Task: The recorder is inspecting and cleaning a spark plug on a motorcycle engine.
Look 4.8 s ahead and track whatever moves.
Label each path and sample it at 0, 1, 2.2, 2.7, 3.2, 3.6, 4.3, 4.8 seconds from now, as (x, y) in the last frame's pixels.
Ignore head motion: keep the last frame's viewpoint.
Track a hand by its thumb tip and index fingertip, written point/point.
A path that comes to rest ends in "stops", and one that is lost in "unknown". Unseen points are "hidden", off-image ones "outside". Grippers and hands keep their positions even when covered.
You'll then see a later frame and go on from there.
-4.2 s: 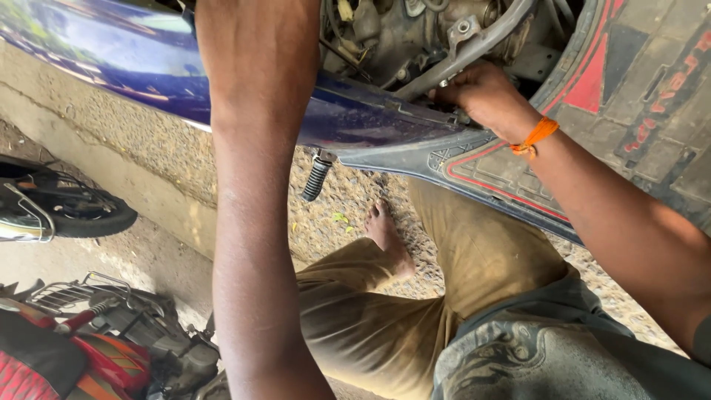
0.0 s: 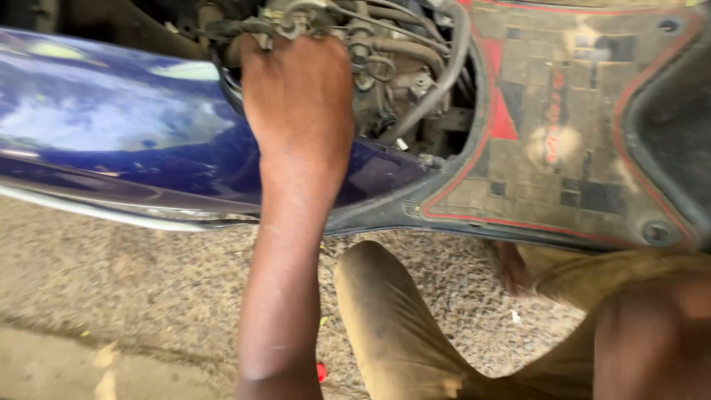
left hand: (306, 75)/(319, 77) (319, 105)/(326, 110) (335, 91)/(343, 92) (335, 92)/(343, 92) (328, 92)/(335, 87) (328, 106)/(327, 86) (365, 92)/(358, 60) (378, 41)/outside
right hand: (655, 170)/(614, 183) (399, 146)/(392, 148) (407, 141)/(398, 138) (403, 145)/(390, 145) (398, 143)/(390, 146) (394, 147)/(399, 154) (404, 152)/(403, 155) (409, 143)/(395, 143)

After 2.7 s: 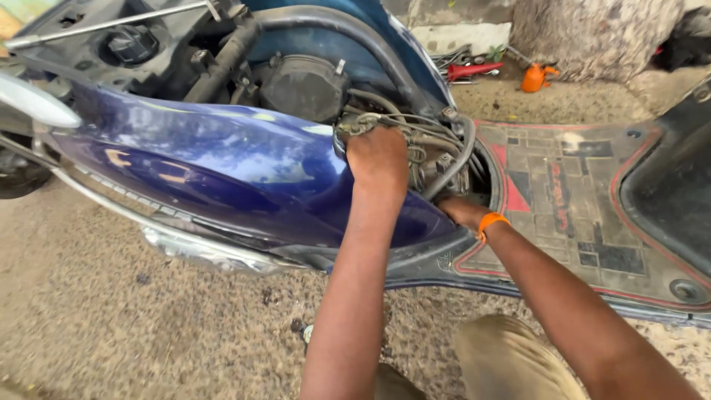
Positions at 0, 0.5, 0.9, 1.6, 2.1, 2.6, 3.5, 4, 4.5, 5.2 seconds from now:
left hand: (387, 153)/(391, 154) (382, 153)/(386, 151) (382, 159)/(382, 148) (406, 153)/(402, 134) (415, 120)/(398, 99) (415, 109)/(400, 91) (423, 109)/(409, 85) (423, 113)/(411, 90) (401, 153)/(384, 155) (358, 131)/(350, 125)

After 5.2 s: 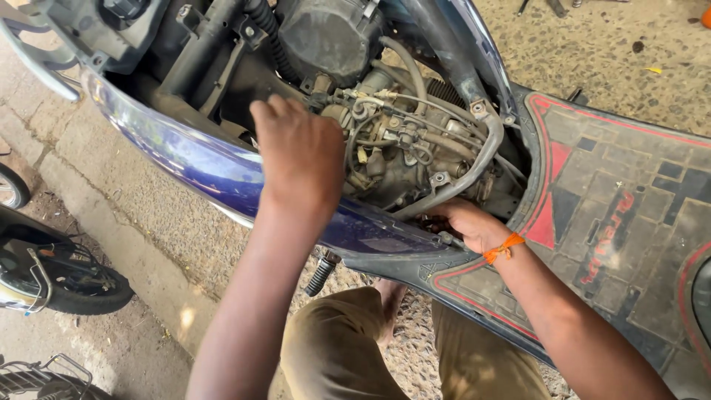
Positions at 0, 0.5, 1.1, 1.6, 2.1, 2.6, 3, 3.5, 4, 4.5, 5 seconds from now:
green-handled screwdriver: hidden (325, 113) (340, 104) (337, 108) (335, 111) (357, 139) (375, 148) (381, 153) (406, 147) (373, 168) (349, 184)
left hand: (311, 157)/(303, 148) (284, 165)/(292, 126) (315, 152)/(307, 117) (317, 148)/(313, 120) (318, 147)/(311, 119) (351, 142)/(332, 123) (365, 139)/(324, 112) (379, 140)/(352, 110) (410, 142)/(398, 112) (496, 116)/(511, 86) (375, 158)/(364, 162)
right hand: (427, 210)/(422, 213) (429, 207)/(427, 207) (432, 211)/(425, 204) (431, 205)/(429, 209) (432, 207)/(430, 207) (428, 215)/(426, 220) (428, 221)/(429, 227) (422, 216)/(431, 225) (422, 217)/(434, 224) (428, 218)/(434, 221) (428, 214)/(429, 216)

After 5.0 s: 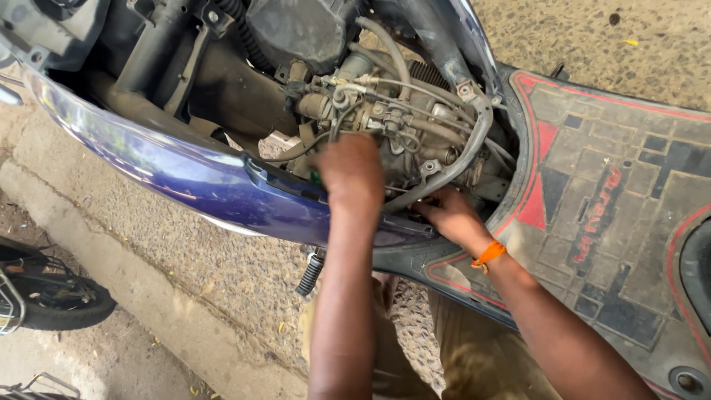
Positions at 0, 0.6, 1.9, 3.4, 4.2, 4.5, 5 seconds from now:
green-handled screwdriver: (333, 180) (330, 172) (359, 163) (363, 150) (378, 153) (383, 155) (414, 167)
left hand: (359, 151)/(347, 156) (353, 159)/(353, 171) (325, 160)/(333, 159) (384, 154)/(360, 131) (391, 152)/(372, 133) (393, 153)/(378, 134) (403, 165)/(418, 144)

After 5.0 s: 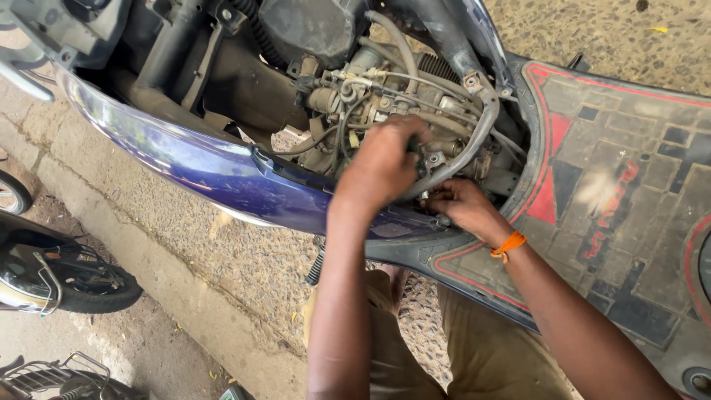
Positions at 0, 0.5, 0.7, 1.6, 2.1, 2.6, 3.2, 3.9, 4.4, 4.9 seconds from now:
green-handled screwdriver: (418, 158) (345, 176) (361, 179) (338, 120) (340, 129) stops
left hand: (407, 156)/(422, 136) (371, 166)/(367, 160) (364, 166)/(359, 155) (295, 142)/(304, 142) (306, 145)/(310, 143) (306, 145)/(312, 143) (305, 145)/(313, 145) (309, 143)/(313, 144) stops
right hand: (428, 205)/(424, 197) (426, 203)/(428, 200) (428, 198)/(425, 200) (431, 186)/(432, 190) (426, 193)/(421, 189) (424, 188)/(424, 192) (428, 187)/(420, 190) (428, 196)/(430, 192) (431, 185)/(431, 190) (428, 187)/(421, 190)

